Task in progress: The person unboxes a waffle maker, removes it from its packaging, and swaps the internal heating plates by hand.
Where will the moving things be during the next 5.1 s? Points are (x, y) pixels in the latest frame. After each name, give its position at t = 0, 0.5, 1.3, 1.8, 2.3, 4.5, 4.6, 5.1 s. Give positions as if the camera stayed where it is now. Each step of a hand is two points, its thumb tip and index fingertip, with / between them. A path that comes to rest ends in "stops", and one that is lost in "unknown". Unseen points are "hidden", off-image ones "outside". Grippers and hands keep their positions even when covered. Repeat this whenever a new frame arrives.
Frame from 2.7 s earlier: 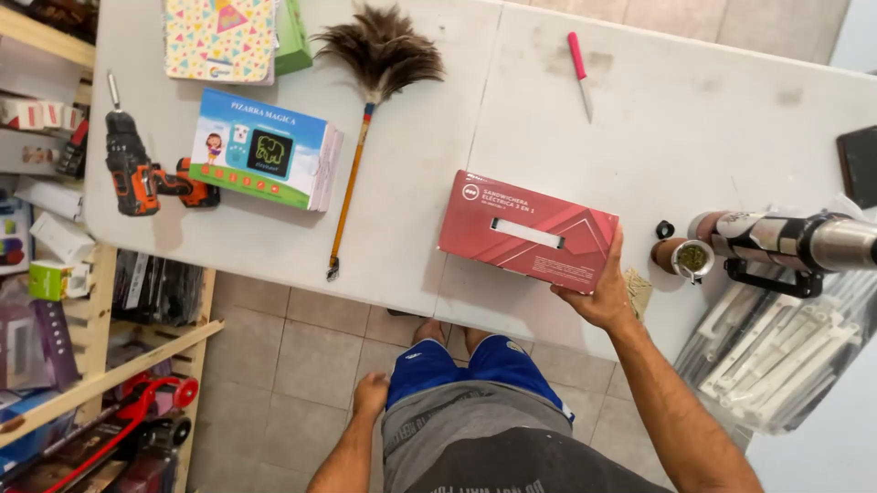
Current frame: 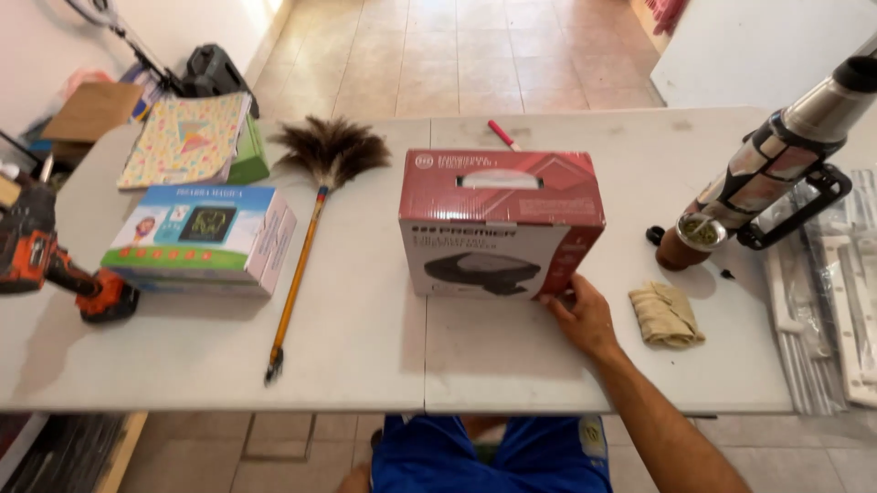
red and white sandwich maker box: (500, 222) (495, 219) (499, 212) (492, 212) (492, 211) (462, 180) (462, 180) (495, 203)
left hand: (368, 483)/(372, 466) (422, 399)/(422, 394) (492, 238)/(502, 221) (501, 236)/(498, 224) (510, 231)/(496, 233) (363, 339)/(351, 311) (378, 217)/(378, 202) (431, 227)/(447, 149)
right hand: (541, 296)/(559, 283) (538, 297)/(559, 268) (519, 235)/(541, 196) (520, 233)/(544, 197) (530, 232)/(547, 203) (627, 252)/(640, 224) (545, 213)/(544, 129) (547, 227)/(523, 147)

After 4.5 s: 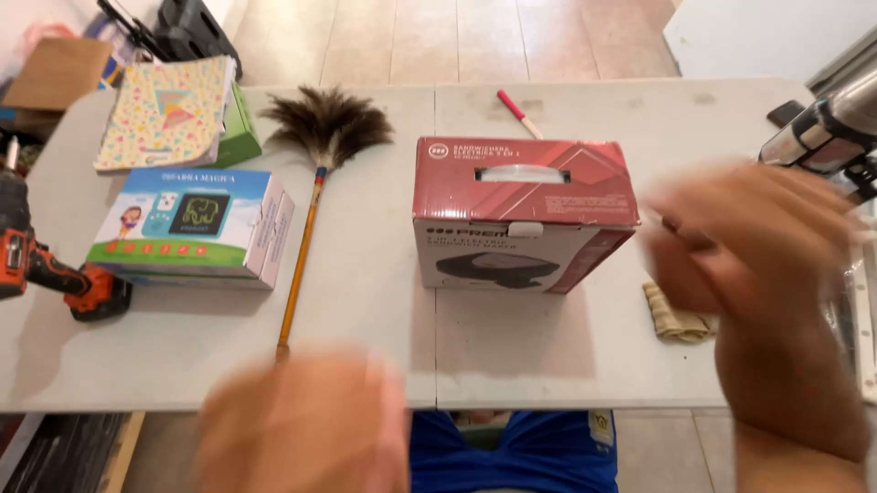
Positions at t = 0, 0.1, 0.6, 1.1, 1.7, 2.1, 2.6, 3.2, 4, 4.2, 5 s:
red and white sandwich maker box: (521, 214) (521, 214) (531, 218) (527, 210) (527, 218) (540, 223) (532, 228) (536, 226) (530, 229) (526, 226) (528, 236)
left hand: (416, 409)/(404, 380) (417, 253)/(418, 238) (454, 236)/(467, 147) (432, 102)/(434, 124) (488, 144)/(489, 133) (528, 214)/(518, 204) (502, 357)/(482, 348) (496, 250)/(483, 204) (468, 286)/(403, 184) (468, 277)/(407, 185) (468, 278)/(430, 172)
right hand: (670, 270)/(685, 240) (581, 226)/(582, 132) (579, 236)/(549, 145) (637, 131)/(646, 83) (594, 136)/(589, 146) (631, 94)/(591, 139) (580, 173)/(600, 128) (551, 222)/(559, 204) (589, 283)/(635, 180) (583, 278)/(636, 183) (575, 258)/(559, 145)

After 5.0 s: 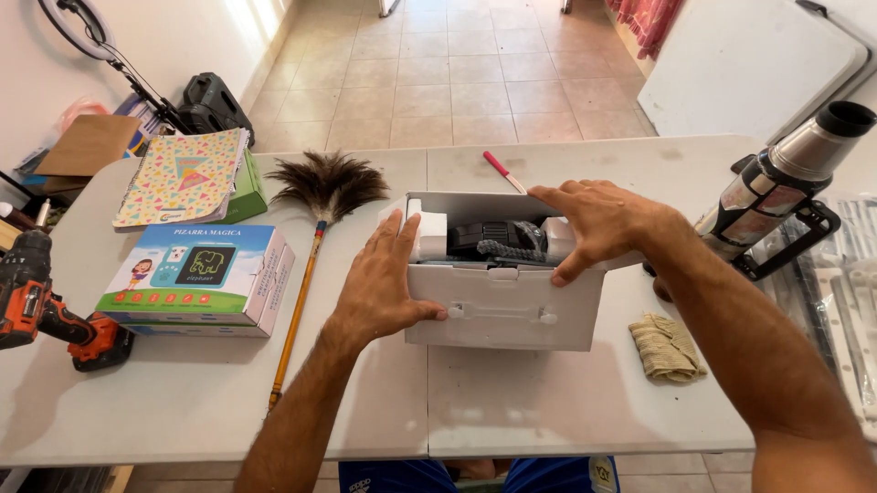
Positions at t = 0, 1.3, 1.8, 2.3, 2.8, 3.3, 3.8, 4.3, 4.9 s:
red and white sandwich maker box: (504, 271) (479, 262) (477, 267) (498, 276) (498, 276) (497, 276) (502, 302) (498, 293) (496, 271)
waffle maker with bubble-wrapped plates in foam packing: (493, 240) (493, 239) (512, 249) (537, 306) (518, 313) hidden hidden hidden hidden
left hand: (455, 314)/(419, 216) (444, 311)/(422, 272) (432, 303)/(435, 247) (450, 295)/(496, 272) (424, 294)/(477, 270) (405, 262)/(357, 235) (412, 251)/(402, 250) (413, 234)/(408, 235) (420, 207)/(412, 210)
right hand: (553, 293)/(535, 192) (547, 251)/(567, 263) (527, 319)/(523, 322) (493, 359)/(496, 338) (501, 369)/(493, 366) (510, 297)/(509, 288) (503, 296)/(501, 287) (558, 336)/(555, 324) (518, 341)/(518, 327)

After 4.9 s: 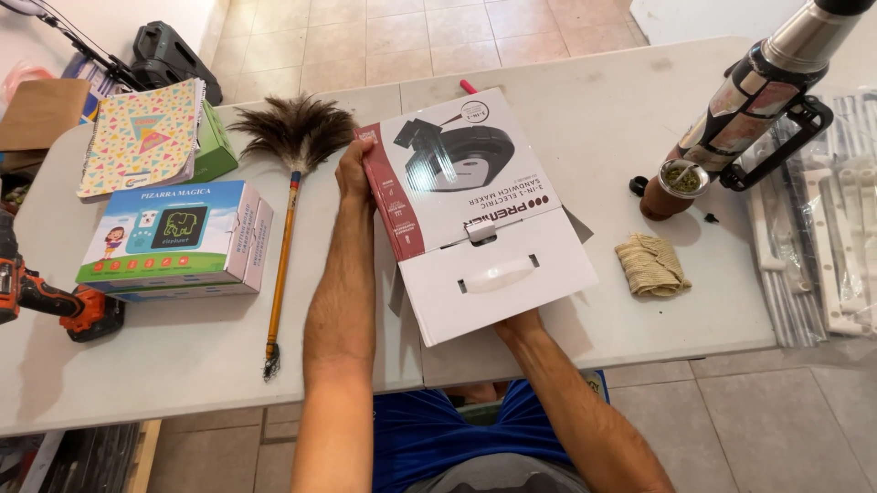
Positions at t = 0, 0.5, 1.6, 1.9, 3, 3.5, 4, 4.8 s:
red and white sandwich maker box: (469, 199) (463, 190) (450, 159) (445, 151) (435, 101) (417, 67) (413, 45) (449, 67)
waffle maker with bubble-wrapped plates in foam packing: hidden (499, 306) (492, 301) (483, 285) (499, 277) (503, 288) stops
white instruction manual: hidden hidden hidden hidden (450, 117) (450, 117) (450, 117) (394, 115)
left hand: (381, 137)/(377, 143) (387, 121)/(377, 129) (406, 270)/(410, 237) (411, 182)/(389, 152) (368, 74)/(364, 68) (322, 23)/(333, 41) outside outside/(315, 15)
right hand: (495, 267)/(496, 254) (497, 295)/(506, 283) (516, 317)/(515, 300) (513, 325)/(513, 310) (535, 346)/(524, 329) (554, 367)/(536, 357) (625, 383)/(615, 341) (426, 166)/(407, 92)

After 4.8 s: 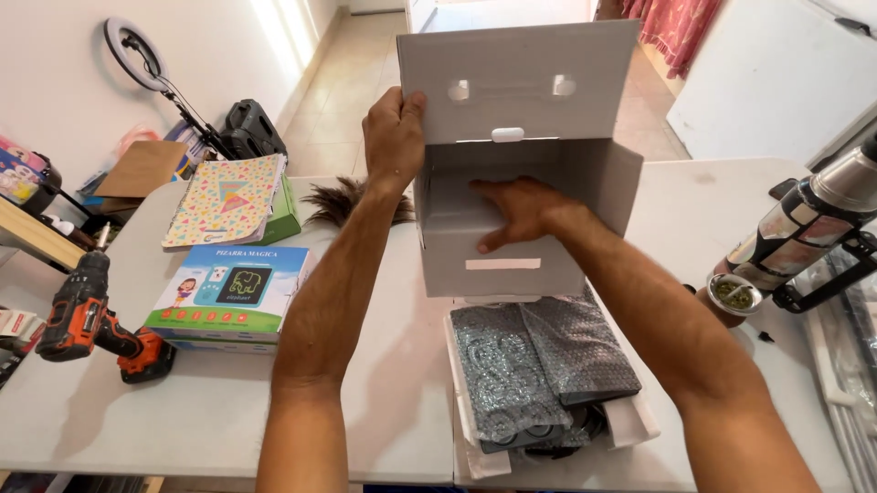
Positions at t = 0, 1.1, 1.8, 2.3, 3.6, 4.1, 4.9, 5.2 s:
red and white sandwich maker box: (518, 171) (554, 219) (543, 214) (545, 215) (732, 136) (658, 136) stops
white instruction manual: (466, 208) hidden (517, 243) (489, 239) (794, 341) (540, 257) (525, 248) (540, 235)
left hand: (416, 93)/(410, 122) (439, 85)/(445, 120) (414, 92)/(429, 119) (434, 80)/(443, 109) (618, 101)/(585, 105) (478, 298)/(480, 273) (468, 263)/(471, 232) (495, 261)/(489, 237)
right hand: (484, 251)/(472, 185) (482, 194)/(508, 188) (495, 227)/(513, 220) (510, 263)/(512, 266) (770, 425)/(770, 405) (579, 321)/(578, 308) (555, 266)/(557, 251) (565, 255)/(574, 238)

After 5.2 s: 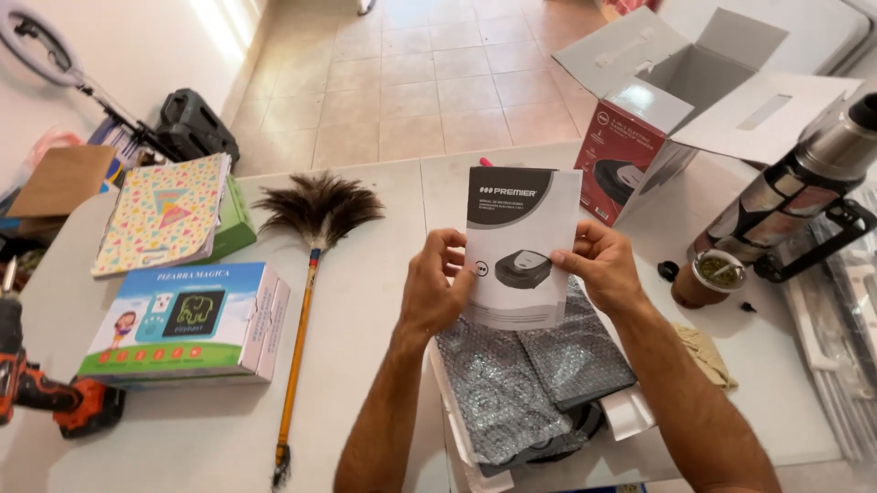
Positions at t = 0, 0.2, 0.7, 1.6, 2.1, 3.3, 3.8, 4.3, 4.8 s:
white instruction manual: (521, 246) (538, 233) (550, 243) (541, 246) (563, 276) (554, 298) (559, 302) (547, 298) (535, 304)
left hand: (472, 269)/(464, 242) (524, 326)/(495, 229) (505, 313)/(499, 233) (431, 255)/(436, 247) (458, 278)/(463, 264) (479, 331)/(471, 325) (460, 326)/(461, 320) (457, 328)/(459, 322) (449, 299)/(430, 237)
right hand: (547, 254)/(554, 234) (563, 245)/(575, 226) (572, 259)/(587, 243) (624, 288)/(623, 289) (633, 300)/(632, 292) (636, 313)/(637, 318) (672, 323)/(668, 319) (661, 322)/(655, 316) (644, 320)/(639, 318)

